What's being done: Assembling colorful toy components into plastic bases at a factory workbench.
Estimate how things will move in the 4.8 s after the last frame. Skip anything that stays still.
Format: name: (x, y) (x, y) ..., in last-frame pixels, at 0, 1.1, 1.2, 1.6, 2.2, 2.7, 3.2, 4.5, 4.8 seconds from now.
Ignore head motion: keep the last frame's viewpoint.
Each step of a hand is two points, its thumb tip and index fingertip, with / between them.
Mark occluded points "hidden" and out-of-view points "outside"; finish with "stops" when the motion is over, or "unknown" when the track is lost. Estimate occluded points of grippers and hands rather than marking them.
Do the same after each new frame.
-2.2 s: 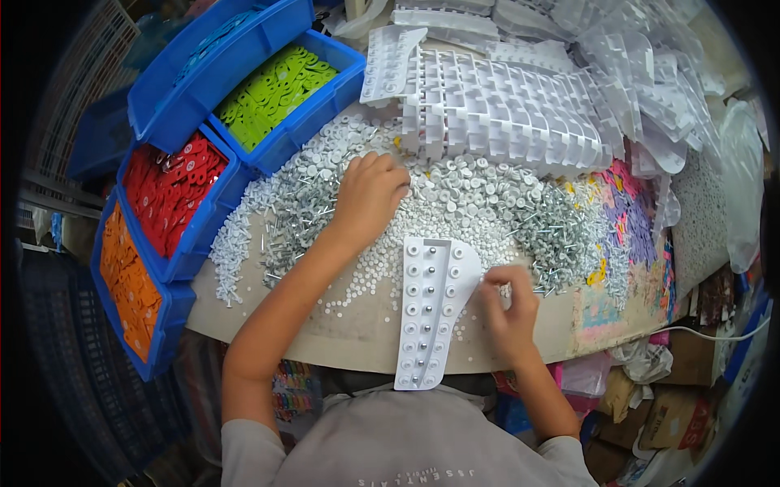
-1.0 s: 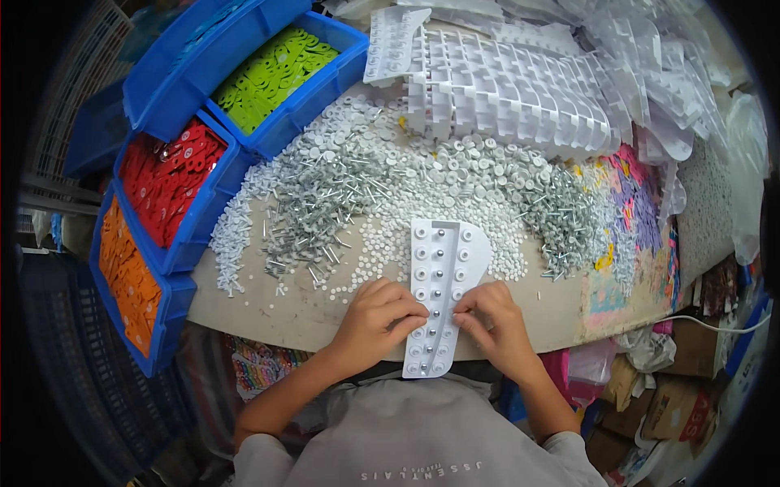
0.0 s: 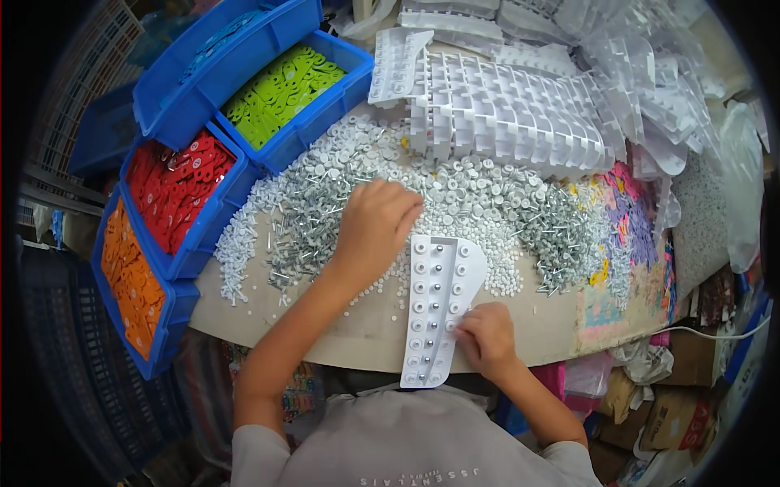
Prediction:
left hand: (419, 214)/(415, 207) (413, 346)/(415, 338) (414, 353)/(416, 346) (419, 349)/(417, 343) (400, 269)/(404, 259) (421, 192)/(417, 188) (417, 197)/(424, 194) (419, 360)/(416, 356) (416, 356)/(413, 351)
right hand: (458, 327)/(461, 324) (470, 283)/(471, 276) (466, 324)/(466, 317) (451, 348)/(452, 343) (449, 344)/(453, 339) (500, 263)/(501, 259) (489, 226)/(491, 219) (448, 361)/(449, 354) (446, 361)/(446, 354)

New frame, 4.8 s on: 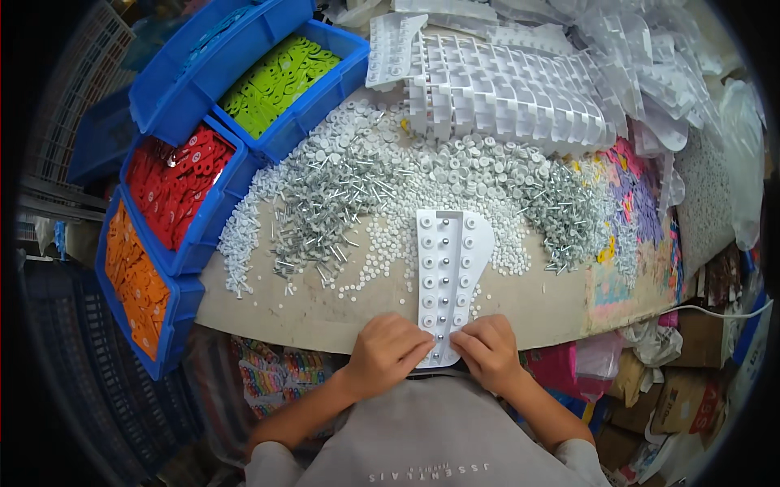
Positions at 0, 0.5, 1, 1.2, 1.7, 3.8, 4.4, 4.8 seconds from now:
left hand: (427, 339)/(424, 334) (400, 157)/(396, 157) (400, 162)/(395, 160) (400, 176)/(395, 171) (406, 181)/(406, 177) (381, 306)/(381, 294) (275, 324)/(271, 322) (136, 299)/(136, 293)
right hand: (457, 344)/(457, 337) (515, 261)/(516, 257) (495, 193)/(495, 188) (495, 195)/(495, 186) (515, 243)/(517, 241) (504, 276)/(503, 270) (216, 146)/(213, 136) (213, 159)/(209, 151)

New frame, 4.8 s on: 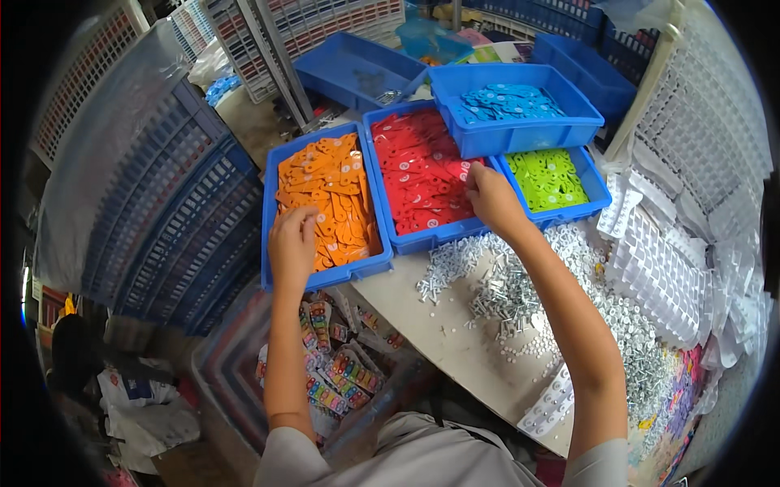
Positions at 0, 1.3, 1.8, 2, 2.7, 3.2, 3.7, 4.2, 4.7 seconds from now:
orange xylophone key: hidden (546, 314) (586, 346) stops
red xylophone key: (470, 178) (572, 351) (576, 354) (574, 352) (585, 355) stops
blue xylophone key: hidden hidden hidden hidden hidden hidden (491, 84) (578, 300) (557, 349)
green xylophone key: hidden hidden hidden hidden hidden hidden (611, 291) (605, 364) (566, 377)
left hand: (312, 218)/(315, 213) (525, 308)/(525, 303) (578, 341)/(576, 331) (583, 328)/(587, 310) (468, 129)/(471, 122) (492, 108)/(487, 111) (497, 78)/(497, 80) (558, 293)/(559, 289) (550, 343)/(551, 344)
right hand: (471, 189)/(473, 180) (580, 355)/(587, 354) (576, 354)/(609, 336) (577, 353)/(608, 335) (578, 236)/(582, 219) (538, 209)/(541, 197) (607, 295)/(612, 273) (601, 375)/(600, 374) (565, 385)/(571, 381)

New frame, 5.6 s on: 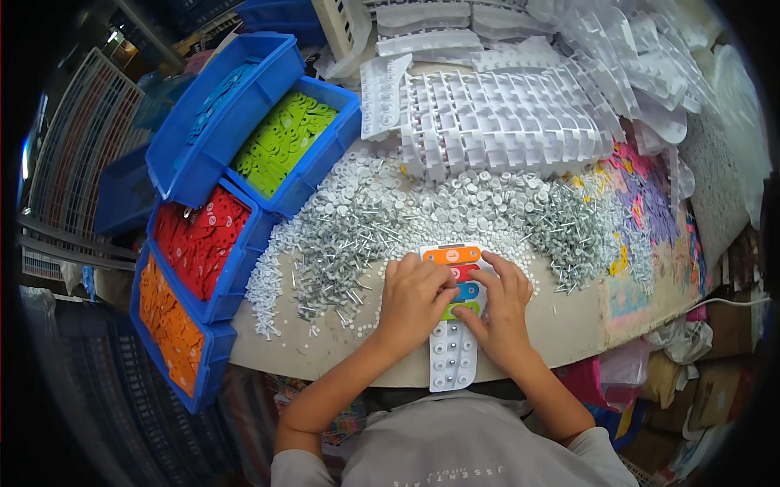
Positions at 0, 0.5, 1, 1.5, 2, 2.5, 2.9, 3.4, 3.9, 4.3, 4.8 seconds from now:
salmon xylophone key: hidden hidden hidden hidden hidden hidden hidden hidden (411, 131) (384, 152) (369, 289)
stack of white plastic bases: (446, 125) (446, 125) (446, 125) (446, 125) (447, 110) (436, 44) (427, 14) (411, 41) stops
empty white plastic base: (381, 95) (381, 95) (381, 95) (381, 95) (381, 95) (379, 56) (432, 107) stops
left hand: (454, 290)/(451, 283) (394, 178)/(395, 169) (403, 188)/(396, 181) (412, 188)/(403, 166) (446, 172)/(412, 123) (449, 104)/(438, 39) (418, 60)/(423, 13) (401, 131)/(397, 126) (406, 140)/(404, 137) (385, 153)/(381, 162) (371, 288)/(377, 290)

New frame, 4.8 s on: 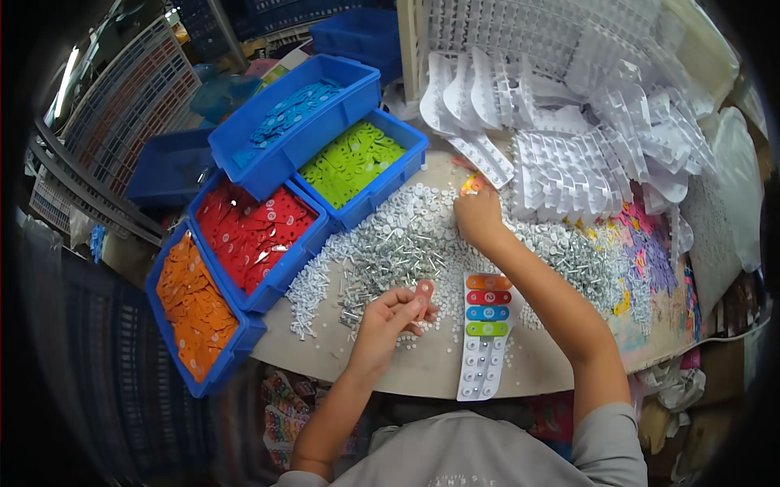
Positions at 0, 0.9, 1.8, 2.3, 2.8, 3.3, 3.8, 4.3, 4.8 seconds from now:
salmon xylophone key: (422, 298) (469, 332) (486, 344) stops
yellow xylophone key: hidden (567, 263) (507, 356) (482, 358) stops
left hand: (420, 300)/(422, 304) (456, 338)/(457, 330) (470, 344)/(460, 326) (463, 365)/(451, 335) (442, 367)/(429, 345) (416, 349)/(418, 349) stops
right hand: (463, 217)/(464, 214) (568, 267)/(568, 262) (519, 355)/(523, 353) (495, 358)/(505, 358) (530, 345)/(536, 348) (639, 273)/(640, 268) (620, 248)/(625, 245) (643, 255)/(642, 251) (631, 225)/(630, 226)

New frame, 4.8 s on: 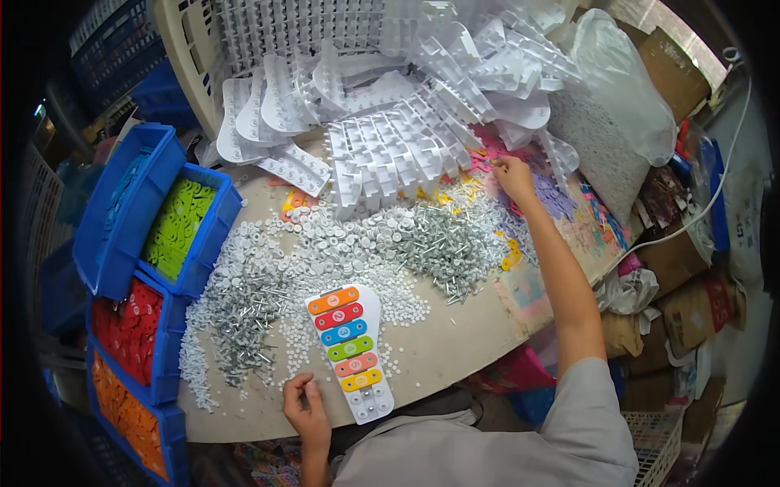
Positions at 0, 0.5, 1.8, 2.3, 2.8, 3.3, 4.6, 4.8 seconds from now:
purple xylophone key: hidden hidden hidden (388, 408) (378, 414) (372, 421) (372, 411) (372, 411)
left hand: (309, 382)/(310, 378) (312, 383)/(314, 379) (366, 394)/(337, 372) (378, 410)/(371, 412) (377, 417)/(366, 415) (368, 426)/(360, 428) outside outside/(186, 483)
right hand: (499, 166)/(499, 167) (488, 171)/(490, 165) (406, 395)/(394, 390) (403, 399)/(384, 378) (389, 411)/(367, 372) (389, 424)/(382, 409) (443, 341)/(449, 356) (440, 343)/(445, 357)

